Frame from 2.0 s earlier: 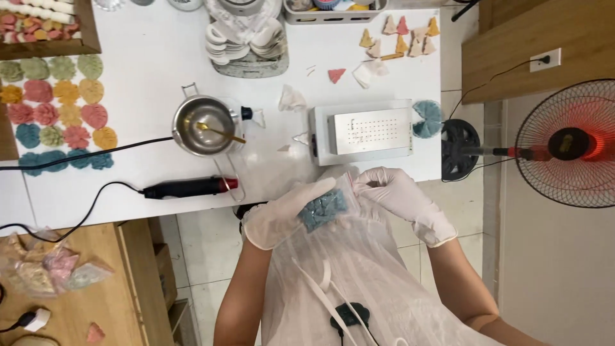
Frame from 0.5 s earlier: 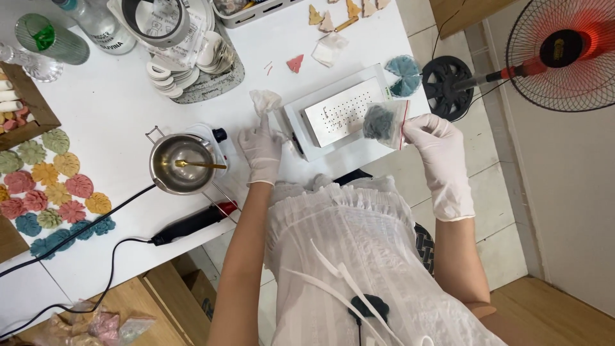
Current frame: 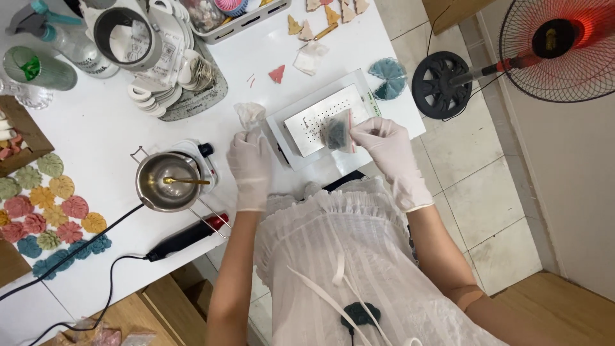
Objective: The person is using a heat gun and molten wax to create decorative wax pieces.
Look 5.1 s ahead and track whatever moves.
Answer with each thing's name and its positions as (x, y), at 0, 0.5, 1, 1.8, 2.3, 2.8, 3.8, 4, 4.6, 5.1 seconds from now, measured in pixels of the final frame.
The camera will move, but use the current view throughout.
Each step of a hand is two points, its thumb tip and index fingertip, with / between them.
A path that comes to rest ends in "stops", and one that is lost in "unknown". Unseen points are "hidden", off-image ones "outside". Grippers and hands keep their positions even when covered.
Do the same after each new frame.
zip bag of blue wax chips: (337, 132) (326, 126) (334, 122) (339, 101) (341, 109) (341, 109) (341, 109) (341, 109) (348, 114) (348, 117)
left hand: (262, 140)/(256, 128) (342, 133)/(328, 113) (358, 138)/(350, 121) (336, 136)/(322, 120) (426, 187)/(421, 168) (434, 206)/(433, 209) (227, 59)/(239, 26) (301, 95)/(277, 91) (347, 112)/(346, 115) (345, 113)/(347, 111)
right hand: (354, 132)/(355, 134) (340, 123)/(334, 126) (357, 123)/(353, 125) (337, 113)/(342, 112) (413, 62)/(391, 30) (478, 47)/(426, 15) (288, 216)/(284, 211) (305, 174)/(307, 163) (353, 124)/(354, 109) (356, 125)/(353, 117)

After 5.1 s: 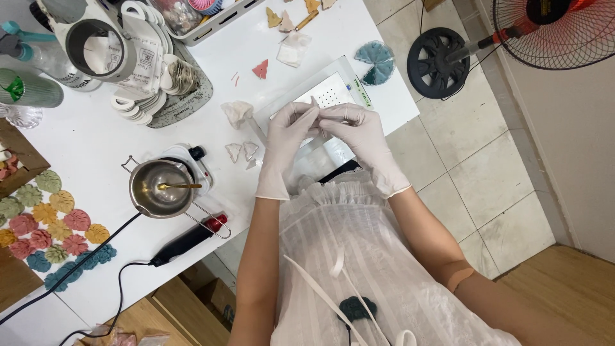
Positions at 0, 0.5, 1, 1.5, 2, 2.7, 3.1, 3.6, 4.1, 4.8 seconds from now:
zip bag of blue wax chips: (315, 115) (316, 119) (321, 119) (313, 121) (319, 115) (330, 123) (305, 143) (246, 172) (204, 206) (125, 259)
left hand: (313, 111)/(317, 109) (313, 114)/(315, 111) (323, 117)/(325, 117) (325, 123)/(326, 129) (330, 128)/(329, 139) (346, 154)/(283, 96) (313, 164)/(294, 133) (246, 175)/(224, 146) (203, 200)/(198, 190) (118, 259)/(119, 254)
right hand: (324, 124)/(321, 115) (326, 124)/(321, 117) (325, 120)/(330, 118) (326, 127)/(331, 124) (339, 115)/(347, 114) (365, 108)/(361, 111) (343, 125)/(330, 118) (283, 167)/(252, 154) (234, 194)/(228, 184) (139, 182)/(135, 173)

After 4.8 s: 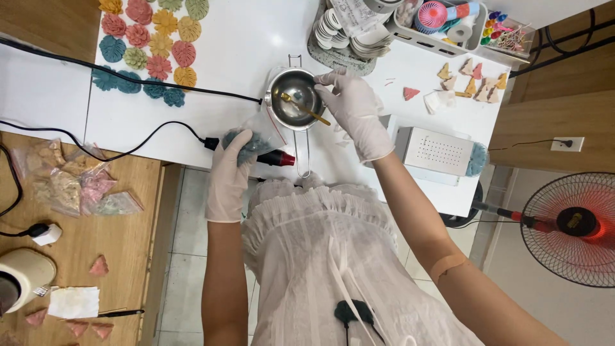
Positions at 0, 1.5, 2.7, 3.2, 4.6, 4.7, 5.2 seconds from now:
zip bag of blue wax chips: (252, 139) (314, 143) (243, 116) (306, 123) (227, 123) (229, 125) (292, 126)
small blue wax chip: (315, 83) (290, 86) (290, 86) (290, 86) (290, 86) (290, 86) hidden
left hand: (245, 134)/(242, 130) (315, 142)/(310, 132) (240, 137)/(237, 113) (304, 139)/(304, 122) (226, 133)/(222, 113) (230, 132)/(225, 114) (293, 133)/(289, 117)
right hand: (317, 92)/(318, 83) (336, 158)/(333, 142) (309, 105)/(311, 95) (343, 134)/(337, 125) (313, 103)/(313, 87) (314, 104)/(314, 88) (330, 139)/(324, 132)

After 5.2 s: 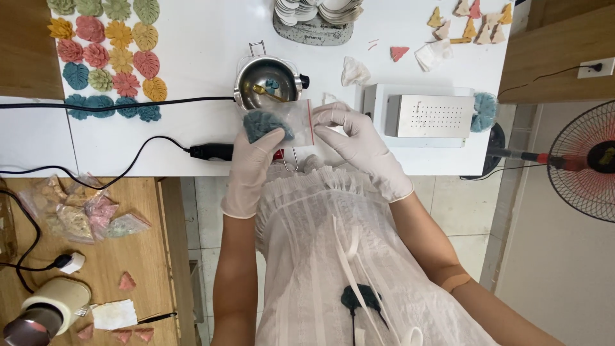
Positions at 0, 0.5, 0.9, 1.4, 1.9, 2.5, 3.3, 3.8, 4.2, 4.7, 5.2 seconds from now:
zip bag of blue wax chips: (277, 125) (300, 137) (295, 140) (281, 149) (240, 156) (207, 130) (284, 157) (278, 178) (245, 212) (186, 253) (144, 223)
small blue wax chip: hidden (320, 153) (316, 151) (306, 157) (294, 121) hidden hidden hidden hidden hidden hidden
left hand: (280, 132)/(272, 114) (309, 153)/(302, 135) (304, 149)/(293, 131) (297, 161)/(280, 142) (247, 174)/(234, 150) (188, 152)/(184, 131) (263, 155)/(267, 147) (263, 190)/(264, 187) (213, 236)/(217, 225) (150, 278)/(151, 275) (113, 235)/(121, 234)
right hand: (319, 133)/(312, 127) (333, 154)/(331, 142) (331, 153)/(326, 145) (318, 160)/(310, 148) (297, 133)/(294, 120) (254, 123)/(246, 100) (288, 153)/(290, 151) (278, 183)/(277, 179) (244, 207)/(239, 205) (156, 275)/(157, 270) (215, 256)/(213, 237)

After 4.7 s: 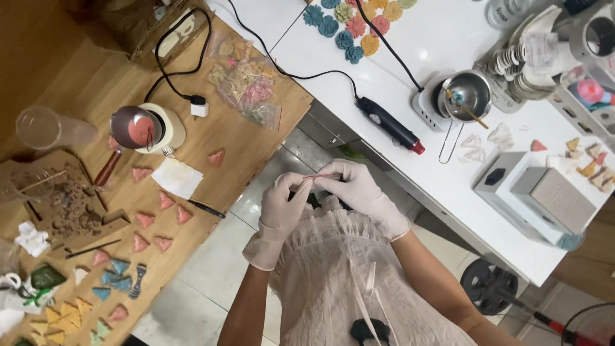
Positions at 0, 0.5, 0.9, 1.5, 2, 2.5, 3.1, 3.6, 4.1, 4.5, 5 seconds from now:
zip bag of blue wax chips: (322, 189) (249, 155) (234, 155) (244, 152) (244, 152) hidden hidden hidden hidden hidden hidden
small white tissue wad: hidden hidden hidden hidden hidden hidden (552, 220) (531, 204) (532, 202) (534, 199) (543, 204)
left hand: (309, 183)/(307, 182) (239, 144)/(241, 148) (275, 156)/(261, 140) (395, 193)/(385, 178) (478, 200)/(479, 181) (505, 212)/(502, 193) (513, 189)/(515, 180) (498, 187)/(498, 180) stops
right hand: (319, 184)/(317, 181) (358, 204)/(356, 191) (423, 225)/(422, 213) (463, 194)/(462, 185) (445, 185)/(444, 185) (427, 211)/(432, 190) (552, 224)/(553, 222) (528, 208)/(530, 210) (533, 204)/(530, 206) (529, 203)/(533, 202) (541, 209)/(542, 211)

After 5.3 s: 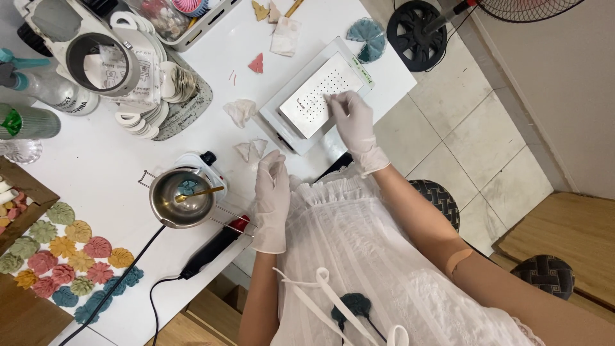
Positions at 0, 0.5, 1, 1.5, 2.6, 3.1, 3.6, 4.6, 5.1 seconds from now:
small white tissue wad: (329, 97) (321, 105) (305, 109) (316, 102) (300, 106) (308, 104) (302, 105) (300, 107) (238, 137)
left hand: (283, 166)/(279, 153) (286, 165)/(283, 152) (288, 166)/(284, 152) (289, 167)/(285, 152) (289, 167)/(284, 154) (293, 171)/(288, 158) (300, 176)/(293, 163) (309, 115)/(297, 97) (248, 151)/(233, 128)
right hand: (331, 103)/(335, 104) (326, 107)/(329, 108) (311, 113)/(314, 112) (321, 106)/(326, 105) (305, 109)/(309, 109) (314, 108)/(318, 106) (306, 108)/(312, 105) (305, 109)/(311, 108) (240, 137)/(242, 139)

